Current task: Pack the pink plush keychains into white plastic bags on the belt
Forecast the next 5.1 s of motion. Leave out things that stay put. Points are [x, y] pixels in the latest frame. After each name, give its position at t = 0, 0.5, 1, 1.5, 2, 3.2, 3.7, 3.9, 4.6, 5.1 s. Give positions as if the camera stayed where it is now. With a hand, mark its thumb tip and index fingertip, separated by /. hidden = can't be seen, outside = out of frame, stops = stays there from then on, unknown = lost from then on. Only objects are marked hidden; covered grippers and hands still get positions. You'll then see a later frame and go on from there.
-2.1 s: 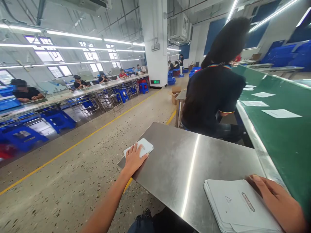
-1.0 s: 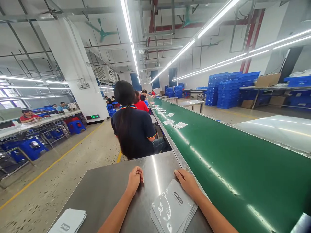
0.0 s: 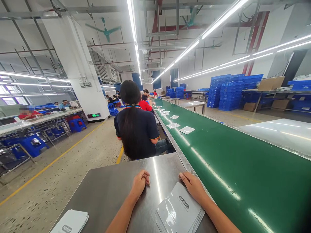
white plastic bag: [187, 130] [187, 130] [187, 130] [187, 130] [187, 130] [187, 130] [187, 130] [187, 130] [226, 160] [229, 159]
right hand: [182, 173]/[182, 182] [182, 174]/[182, 182] [182, 173]/[181, 181] [182, 174]/[181, 181] [182, 174]/[181, 182] [182, 174]/[182, 182] [182, 174]/[181, 181] [182, 174]/[181, 182] [210, 160]/[215, 154] [224, 160]/[224, 161]

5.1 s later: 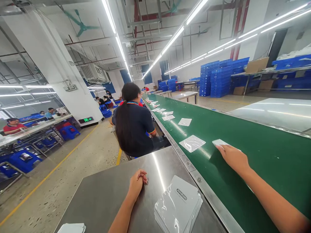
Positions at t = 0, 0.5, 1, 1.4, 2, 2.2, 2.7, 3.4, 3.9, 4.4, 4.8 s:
white plastic bag: [221, 144] [195, 145] [210, 144] [214, 148] [206, 151] [186, 177] [182, 202] [182, 202] [182, 202] hidden hidden
white plastic bag: [192, 143] [192, 143] [210, 144] [212, 147] [201, 153] [167, 182] hidden hidden hidden hidden hidden
white plastic bag: [185, 122] [185, 122] [185, 122] [185, 122] [185, 122] [185, 122] [185, 122] [206, 138] [192, 145] [181, 203] [179, 202]
white plastic bag: [168, 118] [168, 118] [168, 118] [168, 118] [168, 118] [168, 118] [168, 118] [168, 118] [168, 118] [168, 118] [188, 136]
right hand: [217, 146]/[217, 147] [186, 150]/[192, 145] [205, 149]/[202, 147] [209, 155]/[211, 156] [213, 156]/[210, 157] [197, 166]/[193, 168] [192, 151]/[191, 148] [208, 145]/[212, 147] [200, 147]/[201, 153] [186, 180]/[191, 188] [185, 144]/[187, 145]

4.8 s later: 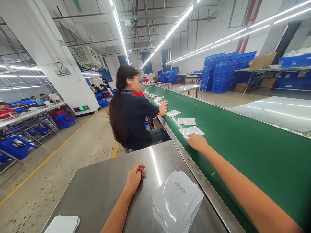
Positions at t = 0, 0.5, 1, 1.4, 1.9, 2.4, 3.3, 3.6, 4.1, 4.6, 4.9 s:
white plastic bag: [192, 131] [186, 132] [175, 197] [178, 199] [178, 199] hidden hidden hidden hidden hidden hidden
white plastic bag: [187, 121] [187, 121] [187, 121] [192, 129] [200, 130] [168, 174] [179, 198] [179, 198] hidden hidden hidden
white plastic bag: [173, 113] [173, 113] [173, 113] [173, 113] [173, 113] [173, 113] [186, 126] [182, 127] [174, 196] [176, 202] [178, 202]
stack of white plastic bags: [177, 204] [177, 204] [177, 204] [177, 204] [177, 204] [177, 204] [177, 204] [177, 204] [177, 204] [177, 204] [178, 211]
left hand: [140, 174]/[145, 169] [140, 174]/[145, 168] [141, 174]/[145, 169] [141, 174]/[145, 169] [141, 174]/[145, 169] [140, 174]/[146, 169] [140, 174]/[145, 169] [140, 174]/[145, 169] [140, 175]/[145, 169] [139, 172]/[144, 165] [165, 205]/[169, 183]
right hand: [187, 139]/[188, 140] [189, 134]/[189, 135] [186, 179]/[185, 178] [190, 133]/[192, 133] [189, 131]/[192, 130] [186, 162]/[184, 161] [185, 133]/[187, 131] [190, 129]/[188, 128] [188, 180]/[184, 175] [188, 177]/[186, 173] [183, 178]/[184, 176]

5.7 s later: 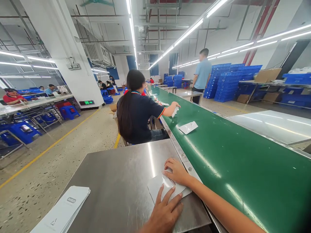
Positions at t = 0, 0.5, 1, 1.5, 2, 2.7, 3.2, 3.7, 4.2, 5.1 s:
white plastic bag: hidden hidden hidden [176, 119] [176, 119] [176, 119] [176, 119] [176, 119] [176, 119] [160, 136]
left hand: [179, 209]/[183, 205] [178, 209]/[185, 203] [174, 209]/[182, 199] [152, 146]/[153, 143] [152, 145]/[154, 144] [152, 145]/[154, 144] [152, 145]/[155, 144] [152, 145]/[155, 145] [152, 144]/[155, 144] [158, 146]/[152, 136]
right hand: [164, 172]/[166, 171] [165, 170]/[165, 170] [170, 152]/[168, 157] [170, 152]/[169, 157] [171, 152]/[169, 158] [170, 153]/[170, 158] [171, 152]/[169, 158] [171, 152]/[170, 157] [177, 136]/[176, 136] [169, 135]/[170, 141]

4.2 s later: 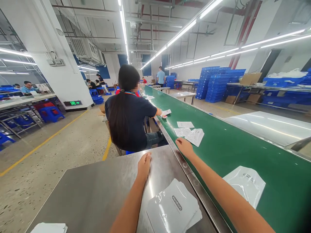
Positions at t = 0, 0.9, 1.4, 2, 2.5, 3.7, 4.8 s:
white plastic bag: [182, 132] [162, 153] [163, 179] [162, 166] [157, 164] [152, 162] [165, 176]
white plastic bag: [185, 124] [185, 124] [185, 124] [199, 136] [180, 143] [152, 159] [168, 169]
pink plush keychain: hidden [166, 124] [166, 124] [166, 124] [166, 124] [169, 131] hidden
left hand: [149, 155]/[152, 153] [157, 157]/[149, 145] [165, 166]/[169, 162] [159, 160]/[162, 159] [153, 155]/[156, 155] [157, 156]/[157, 156] [177, 169]/[176, 155]
right hand: [177, 142]/[175, 142] [170, 144]/[171, 151] [171, 159]/[171, 163] [190, 138]/[196, 138] [190, 142]/[188, 139] [171, 131]/[172, 131] [175, 161]/[176, 165]

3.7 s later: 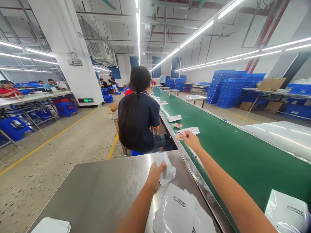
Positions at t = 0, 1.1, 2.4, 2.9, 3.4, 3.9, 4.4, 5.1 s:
white plastic bag: [166, 170] [186, 180] [179, 191] [175, 180] [176, 181] [179, 185] [190, 164] [229, 184]
white plastic bag: [164, 166] [186, 178] [179, 189] [174, 179] [175, 178] [179, 182] [192, 163] [230, 182]
pink plush keychain: [177, 126] [177, 126] [177, 126] [192, 147] [179, 159] hidden hidden hidden
left hand: [166, 162]/[166, 161] [191, 180]/[189, 164] [179, 182]/[184, 175] [172, 169]/[176, 170] [179, 177]/[178, 172] [185, 180]/[183, 174] [176, 168]/[177, 156] [170, 165]/[172, 162]
right hand: [182, 135]/[182, 135] [189, 170]/[189, 175] [180, 177]/[181, 171] [194, 141]/[196, 147] [183, 146]/[183, 148] [183, 161]/[183, 160] [194, 160]/[195, 166] [205, 188]/[199, 179]

